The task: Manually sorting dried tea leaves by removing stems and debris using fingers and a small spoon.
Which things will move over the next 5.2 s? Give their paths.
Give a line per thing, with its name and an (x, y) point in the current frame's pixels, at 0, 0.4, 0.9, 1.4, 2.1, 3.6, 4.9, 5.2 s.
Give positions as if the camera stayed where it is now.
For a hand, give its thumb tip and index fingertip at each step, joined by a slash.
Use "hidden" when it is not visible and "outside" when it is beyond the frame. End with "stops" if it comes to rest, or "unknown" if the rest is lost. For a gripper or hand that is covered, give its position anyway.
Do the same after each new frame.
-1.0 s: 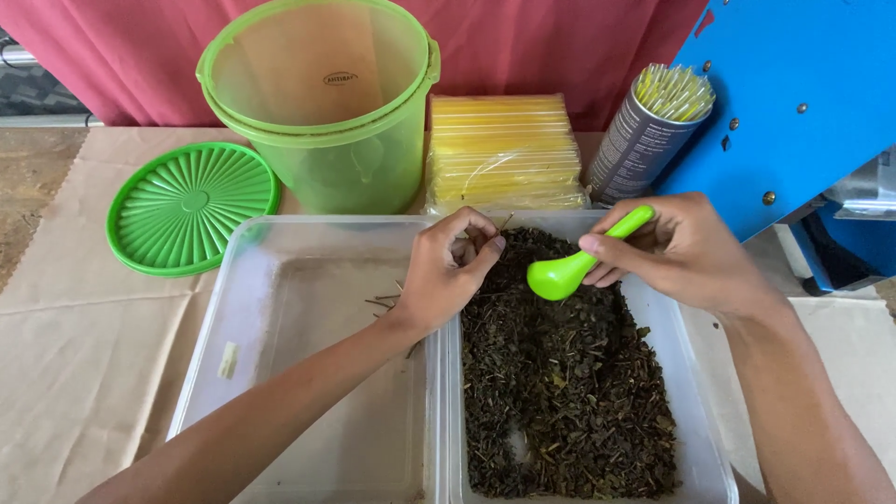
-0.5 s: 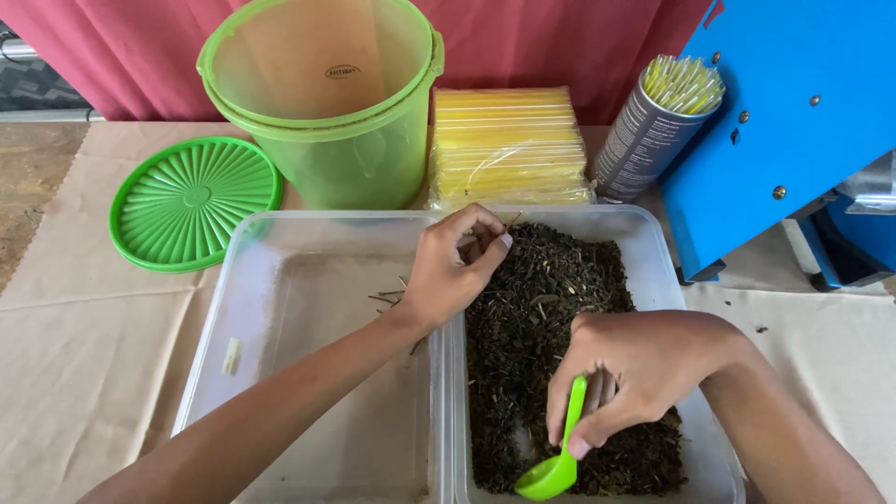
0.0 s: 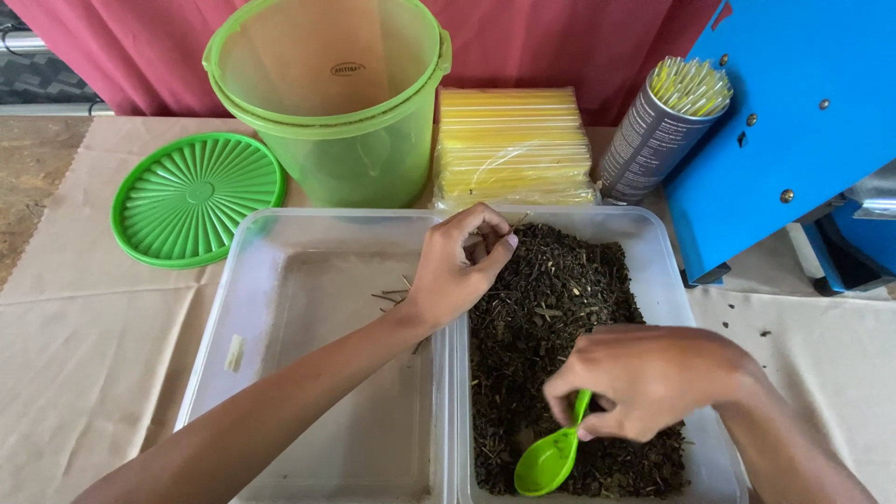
green plastic spoon: (559, 447) (547, 469) (530, 442) (545, 382) (587, 326) (591, 424) (572, 376) (572, 355)
right hand: (584, 444)/(571, 437) (561, 474)/(560, 454) (548, 445)/(566, 440) (553, 401)/(565, 380) (594, 349)/(621, 344) (575, 425)/(645, 379) (574, 386)/(613, 367) (566, 368)/(595, 357)

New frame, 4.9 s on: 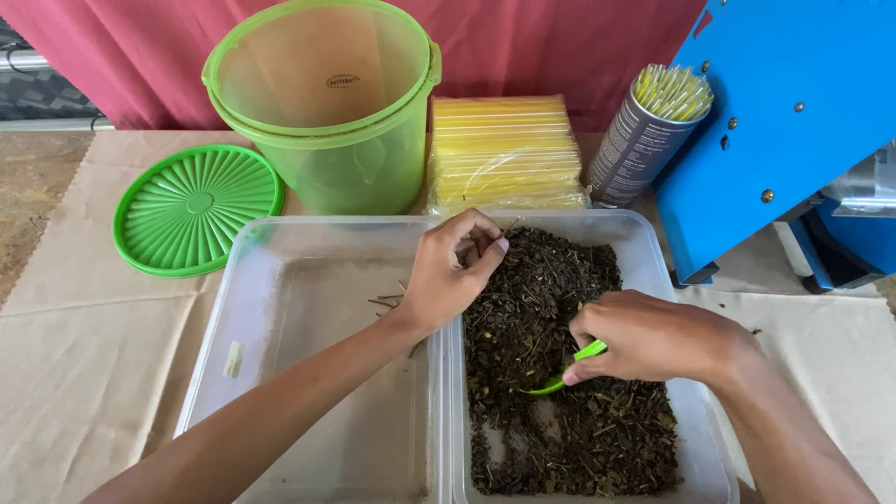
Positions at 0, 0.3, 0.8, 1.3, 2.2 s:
green plastic spoon: (564, 375) (564, 354) (576, 325) (582, 280) (578, 270)
right hand: (566, 385)/(604, 365) (558, 367)/(586, 356) (579, 348)/(598, 343) (587, 294)/(597, 300) (595, 279)/(602, 297)

